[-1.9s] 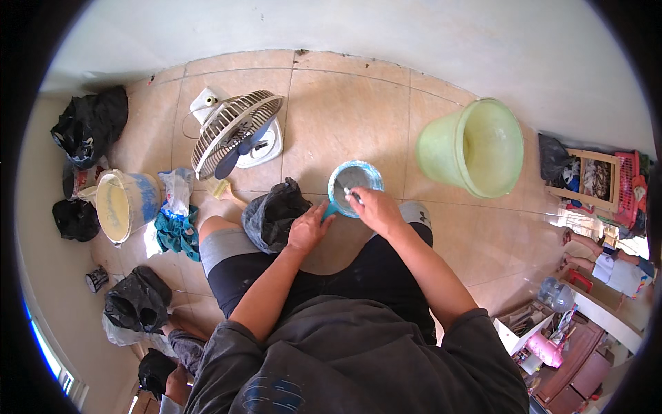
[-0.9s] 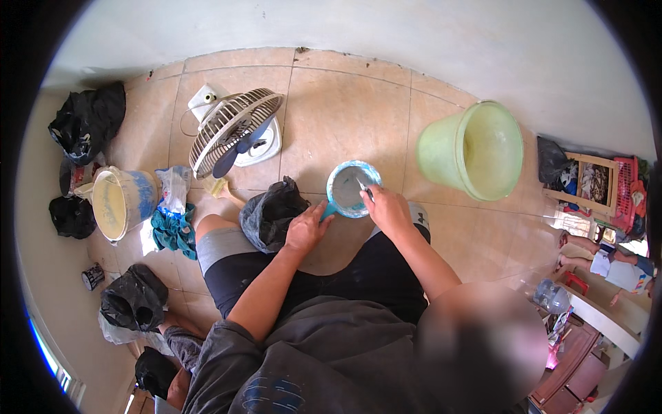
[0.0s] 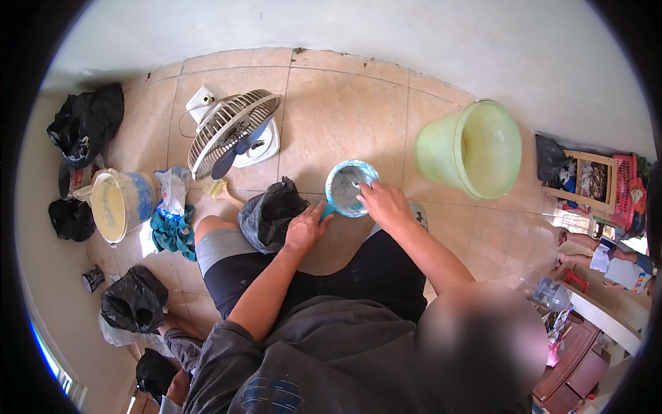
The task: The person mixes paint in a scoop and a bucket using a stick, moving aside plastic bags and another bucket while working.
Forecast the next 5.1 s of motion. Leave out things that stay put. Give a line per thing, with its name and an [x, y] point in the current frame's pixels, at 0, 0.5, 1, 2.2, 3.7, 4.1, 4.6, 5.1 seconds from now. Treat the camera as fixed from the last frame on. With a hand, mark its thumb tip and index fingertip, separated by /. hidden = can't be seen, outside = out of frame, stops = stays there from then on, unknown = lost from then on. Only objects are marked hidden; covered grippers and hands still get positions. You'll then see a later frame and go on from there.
black-handled putty knife: [358, 185] [357, 202] [364, 192] [362, 185] [359, 189] [351, 191] [345, 201] [360, 196]

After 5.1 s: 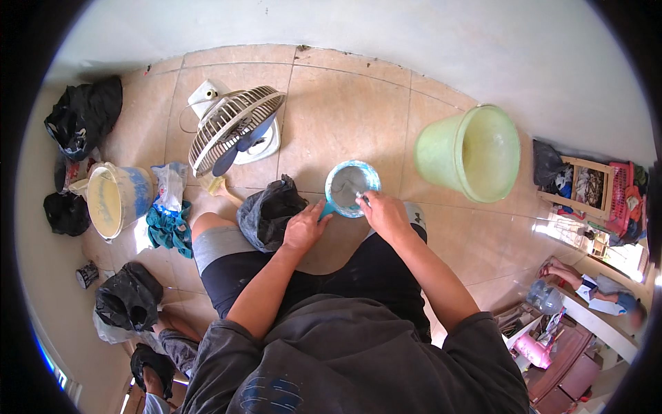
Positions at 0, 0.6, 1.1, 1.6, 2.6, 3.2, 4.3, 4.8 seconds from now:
black-handled putty knife: [360, 196] [345, 198] [358, 189] [358, 181] [357, 196] [339, 195] [349, 176] [352, 189]
right hand: [356, 201]/[366, 199] [347, 199]/[354, 194] [354, 199]/[360, 191] [357, 195]/[362, 186] [354, 197]/[360, 195] [341, 203]/[348, 194] [356, 190]/[358, 180] [360, 182]/[361, 200]

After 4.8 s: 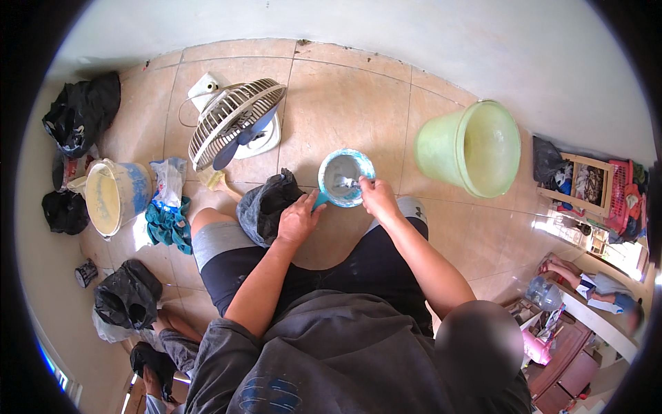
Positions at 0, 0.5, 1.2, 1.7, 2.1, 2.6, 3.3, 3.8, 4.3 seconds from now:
black-handled putty knife: [352, 183] [354, 185] [355, 177] [342, 187] [339, 195] [352, 192] [343, 192] [355, 189] [353, 180]
right hand: [360, 176]/[361, 194] [351, 190]/[354, 182] [355, 173]/[360, 177] [342, 193]/[347, 186] [341, 199]/[344, 191] [351, 197]/[354, 188] [343, 197]/[346, 189] [354, 191]/[358, 186] [360, 172]/[358, 189]

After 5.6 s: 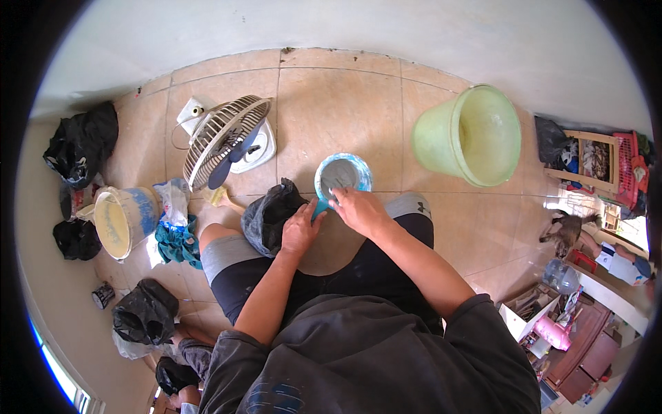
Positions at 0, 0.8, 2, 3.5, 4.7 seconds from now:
blue plastic scoop: [342, 182] [342, 181] [339, 165] stops
black-handled putty knife: [333, 196] [339, 197] [352, 170] [364, 167] [364, 167]
white and blue paint bucket: [125, 220] [125, 220] [125, 220] [117, 280] [282, 249]
left hand: [324, 214]/[315, 200] [323, 214]/[314, 199] [308, 196]/[292, 178] [136, 318]/[134, 303] [255, 290]/[249, 260]
right hand: [332, 202]/[339, 198] [338, 200]/[346, 197] [352, 169]/[358, 167] [343, 171]/[353, 143] [314, 216]/[313, 215]

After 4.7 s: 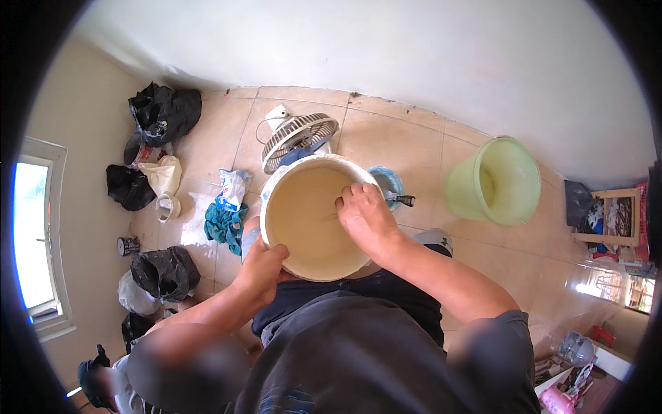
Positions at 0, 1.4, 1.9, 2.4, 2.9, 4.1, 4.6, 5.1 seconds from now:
white and blue paint bucket: [322, 217] [316, 215] [318, 212] [314, 206] [309, 210] [308, 204] stops
flat white stirring stick: [331, 216] [346, 224] [353, 211] [390, 195] [414, 184] [398, 180] [406, 187] [412, 179]
left hand: [287, 251]/[289, 232] [290, 244]/[290, 224] [294, 239]/[290, 219] [294, 234]/[291, 216] [288, 240]/[287, 221] [288, 236]/[289, 219] [288, 233]/[289, 219] [290, 231]/[286, 212]
right hand: [351, 211]/[351, 212] [362, 219]/[365, 218] [393, 209]/[392, 210] [440, 202]/[436, 202] [451, 181]/[453, 183] [422, 180]/[428, 178] [436, 187]/[440, 187] [460, 187]/[457, 190]

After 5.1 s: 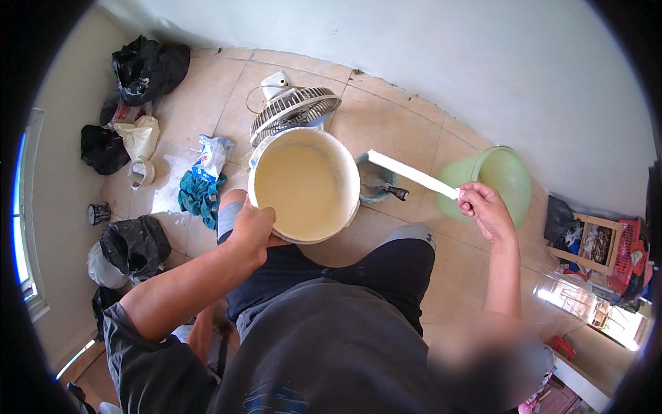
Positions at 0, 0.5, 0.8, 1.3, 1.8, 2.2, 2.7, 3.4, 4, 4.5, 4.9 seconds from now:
flat white stirring stick: [414, 175] [345, 187] [331, 199] [367, 184] [416, 182] [404, 181] [399, 183] [393, 183] [336, 199] [350, 190] [405, 179]
right hand: [461, 192]/[458, 194] [358, 187]/[362, 182] [368, 195]/[368, 193] [417, 194]/[411, 193] [459, 195]/[457, 193] [433, 194]/[437, 191] [423, 196]/[427, 193] [443, 194]/[442, 191] [356, 193]/[359, 191] [397, 195]/[394, 194] [455, 198]/[450, 196]

